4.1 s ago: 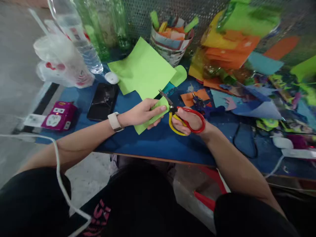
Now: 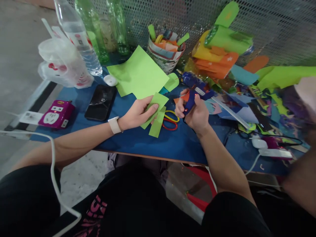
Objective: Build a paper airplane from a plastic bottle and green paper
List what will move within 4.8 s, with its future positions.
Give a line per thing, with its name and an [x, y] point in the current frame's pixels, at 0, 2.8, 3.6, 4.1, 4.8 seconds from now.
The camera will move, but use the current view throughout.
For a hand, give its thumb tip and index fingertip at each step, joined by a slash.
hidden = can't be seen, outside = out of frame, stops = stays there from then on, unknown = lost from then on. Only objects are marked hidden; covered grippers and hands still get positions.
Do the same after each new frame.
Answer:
long green paper strip: [155, 109] [174, 107] [175, 106] [178, 105] [180, 111]
blue hot glue gun: [192, 92] hidden [163, 118] [166, 119] [167, 121]
left hand: [164, 105]/[153, 113] [173, 107]/[162, 121] [167, 104]/[153, 121] [167, 102]/[152, 106] [167, 109]/[162, 103]

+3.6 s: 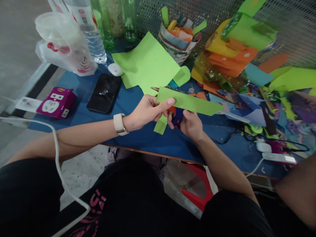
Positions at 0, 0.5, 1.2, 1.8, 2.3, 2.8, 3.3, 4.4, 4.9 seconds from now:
long green paper strip: [189, 102] [192, 101] [192, 108] [194, 105] [194, 105] [194, 107] [196, 106] [200, 107] [197, 106]
blue hot glue gun: [177, 115] [180, 115] [179, 118] [181, 117] [180, 117] [178, 117] [178, 115] [184, 116] [179, 117]
left hand: [182, 99]/[160, 117] [181, 97]/[160, 101] [180, 105]/[171, 98] [170, 108]/[175, 105] [175, 107]/[172, 100] [174, 103]/[170, 97] [171, 110]/[170, 94] [172, 96]/[173, 97] [168, 114]/[176, 96]
right hand: [185, 105]/[166, 110] [184, 106]/[171, 109] [178, 103]/[174, 117] [182, 100]/[174, 111] [180, 101]/[171, 113] [176, 101]/[171, 116] [178, 100]/[174, 113] [185, 102]/[176, 114] [178, 101]/[171, 116]

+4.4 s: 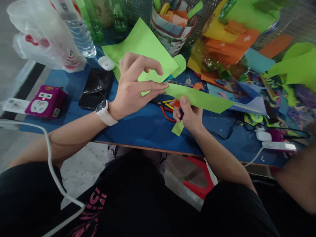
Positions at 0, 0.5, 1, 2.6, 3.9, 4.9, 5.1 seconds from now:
long green paper strip: [196, 98] [193, 97] [193, 96] [161, 106] [161, 97] [180, 87] [183, 90]
blue hot glue gun: [180, 109] [175, 110] [174, 109] [180, 99] [176, 78] [189, 87] [192, 92]
left hand: [166, 87]/[167, 88] [163, 108]/[171, 88] [167, 98]/[167, 86] [165, 97]/[173, 96] [168, 85]/[161, 91] [178, 89]/[161, 100] [184, 88]/[167, 105]
right hand: [179, 93]/[172, 107] [172, 93]/[167, 110] [173, 90]/[167, 108] [154, 105]/[171, 109] [170, 100]/[173, 83] [174, 106]/[189, 88] [172, 107]/[191, 86]

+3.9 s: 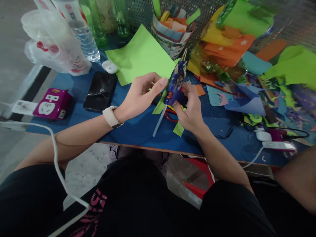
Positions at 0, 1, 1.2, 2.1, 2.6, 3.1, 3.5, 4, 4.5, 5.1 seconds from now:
long green paper strip: [163, 99] [181, 89] [184, 91] [194, 104] [196, 108] [199, 111] [200, 113] [198, 110] [200, 108] [202, 111]
blue hot glue gun: [177, 80] [190, 89] [193, 94] [177, 92] [178, 96] [181, 93] [182, 94] [182, 91] [179, 94] [183, 92]
left hand: [170, 87]/[163, 92] [179, 90]/[163, 101] [186, 90]/[169, 106] [184, 117]/[170, 110] [191, 117]/[173, 112] [181, 108]/[174, 111] [179, 109]/[177, 110] [180, 107]/[179, 109] [181, 111]/[180, 111] [178, 114]/[178, 109]
right hand: [171, 101]/[174, 85] [175, 107]/[189, 90] [173, 108]/[191, 88] [175, 111]/[178, 101] [181, 110]/[181, 106] [182, 111]/[192, 102] [180, 109]/[184, 103] [181, 107]/[189, 98] [182, 107]/[189, 105] [183, 109]/[190, 102]

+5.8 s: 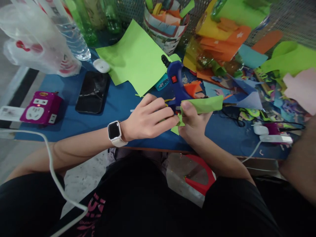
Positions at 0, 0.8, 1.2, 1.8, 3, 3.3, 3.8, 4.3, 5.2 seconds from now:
long green paper strip: [202, 105] [258, 47] [236, 56] [212, 65] [224, 54] stops
short green paper strip: [175, 129] [175, 129] [175, 129] [187, 118] [194, 91] [195, 92] [191, 89] [196, 86] [195, 85]
blue hot glue gun: [180, 89] [223, 71] [222, 70] [220, 68] [230, 58] stops
left hand: [171, 118]/[173, 119] [170, 129]/[166, 124] [171, 121]/[172, 121] [181, 125]/[187, 112] [189, 86]/[196, 91] [191, 86]/[199, 88] [188, 85]/[195, 85] [185, 91]/[181, 96] [197, 98]/[194, 91]
right hand: [178, 101]/[192, 100] [222, 68]/[234, 70] unknown

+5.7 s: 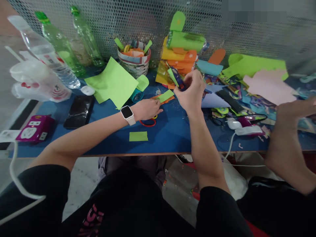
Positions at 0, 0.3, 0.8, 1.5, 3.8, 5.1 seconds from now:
long green paper strip: [173, 77] [170, 91] [168, 97] [167, 94] [164, 95] [164, 95]
short green paper strip: [164, 97] [162, 98] [158, 101] stops
blue hot glue gun: [178, 79] [174, 91] [170, 95] [168, 100] [164, 104] [164, 104]
large green paper sheet: [112, 83] [112, 83] [112, 83] [104, 78] [101, 69] [98, 70]
left hand: [162, 111]/[157, 107] [159, 113]/[153, 109] [150, 118]/[153, 112] [123, 99]/[126, 97] [118, 92]/[115, 74] [113, 85]/[116, 79]
right hand: [178, 87]/[181, 82] [174, 98]/[178, 94] [172, 104]/[174, 99] [169, 107]/[173, 100] unknown

